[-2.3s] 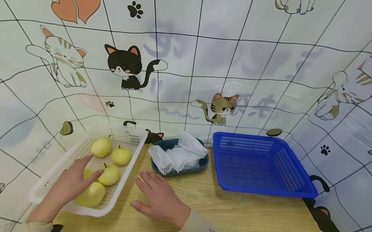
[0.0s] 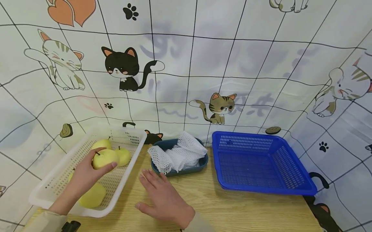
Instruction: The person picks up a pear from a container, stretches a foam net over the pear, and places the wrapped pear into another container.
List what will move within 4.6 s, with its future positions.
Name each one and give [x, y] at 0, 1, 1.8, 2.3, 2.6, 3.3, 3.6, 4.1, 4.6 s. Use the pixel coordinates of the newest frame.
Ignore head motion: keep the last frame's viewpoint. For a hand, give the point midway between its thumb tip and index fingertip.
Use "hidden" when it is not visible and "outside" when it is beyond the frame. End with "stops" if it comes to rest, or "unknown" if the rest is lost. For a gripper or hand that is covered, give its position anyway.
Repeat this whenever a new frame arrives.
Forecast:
yellow pear: [106, 159] [172, 188] [179, 198] [180, 199] [183, 200] stops
left hand: [112, 156] [178, 188] [182, 198] [180, 197] [183, 199] [161, 174] [164, 165] [162, 165] [154, 157]
right hand: [140, 189] [193, 182] [193, 189] [188, 196] [188, 198] [194, 178] [193, 177] stops

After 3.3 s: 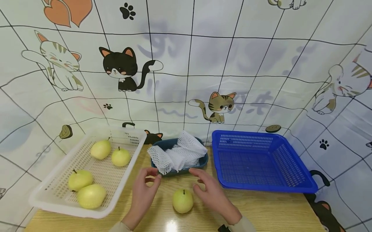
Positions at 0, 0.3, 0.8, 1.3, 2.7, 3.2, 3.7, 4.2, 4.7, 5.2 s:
white foam net sleeve: [160, 159] [160, 159] [161, 159] [158, 157] [182, 162] [183, 163] [178, 166] [179, 173] [189, 186] [196, 188]
left hand: [161, 174] [164, 165] [162, 165] [153, 158] [174, 167] [164, 157] [163, 164] [166, 171] [174, 160] [185, 171]
right hand: [194, 178] [193, 177] [194, 176] [194, 175] [200, 159] [202, 161] [201, 158] [198, 160] [198, 162] [190, 165]

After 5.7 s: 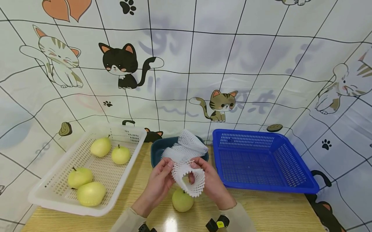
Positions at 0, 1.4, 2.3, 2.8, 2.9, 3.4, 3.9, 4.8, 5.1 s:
white foam net sleeve: [189, 179] [184, 191] [184, 194] [183, 194] [183, 194] [182, 195] [183, 199] [183, 197] [182, 196]
left hand: [176, 164] [176, 182] [175, 186] [174, 189] [174, 189] [172, 194] [173, 192] [177, 195] [181, 197]
right hand: [192, 164] [192, 184] [196, 186] [196, 186] [195, 186] [193, 189] [194, 191] [195, 192] [188, 200]

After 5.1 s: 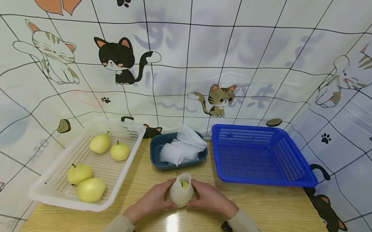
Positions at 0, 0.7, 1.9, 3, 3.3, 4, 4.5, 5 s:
yellow pear: [182, 193] [183, 181] [176, 167] [187, 171] [190, 168] [191, 168] [194, 166] [217, 163]
white foam net sleeve: [181, 191] [183, 180] [176, 169] [187, 172] [190, 170] [191, 169] [194, 167] [217, 164]
left hand: [180, 192] [180, 182] [175, 168] [181, 169] [182, 174] [183, 180] [188, 184] [198, 170]
right hand: [187, 195] [190, 181] [191, 181] [194, 166] [196, 165] [198, 165] [201, 164] [225, 161]

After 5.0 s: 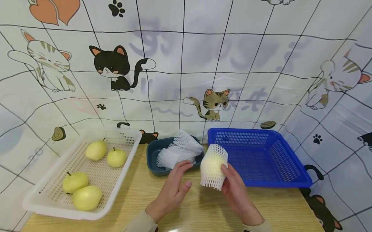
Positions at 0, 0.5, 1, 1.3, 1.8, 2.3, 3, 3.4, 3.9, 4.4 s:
yellow pear: [213, 166] [234, 166] [246, 166] [246, 160] [252, 146] [261, 151] [266, 156] [269, 163] [271, 161] [271, 161]
white foam net sleeve: [213, 167] [234, 166] [243, 165] [242, 159] [248, 145] [258, 149] [260, 152] [264, 162] [266, 159] [266, 159]
left hand: [194, 174] [220, 181] [222, 185] stops
right hand: [221, 164] [244, 163] [255, 157] [257, 152] [254, 140] [263, 149] [268, 154] [268, 149] [266, 143] [254, 149]

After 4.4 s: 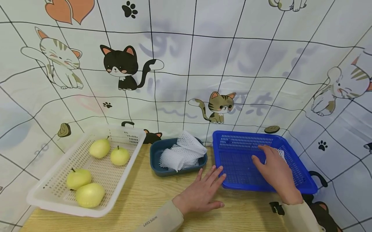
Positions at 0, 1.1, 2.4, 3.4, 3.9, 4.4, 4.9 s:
yellow pear: [79, 179] [79, 179] [79, 179] [79, 179] [79, 179] [85, 177] [83, 171]
right hand: [258, 153] [227, 166] [124, 194] [115, 194] stops

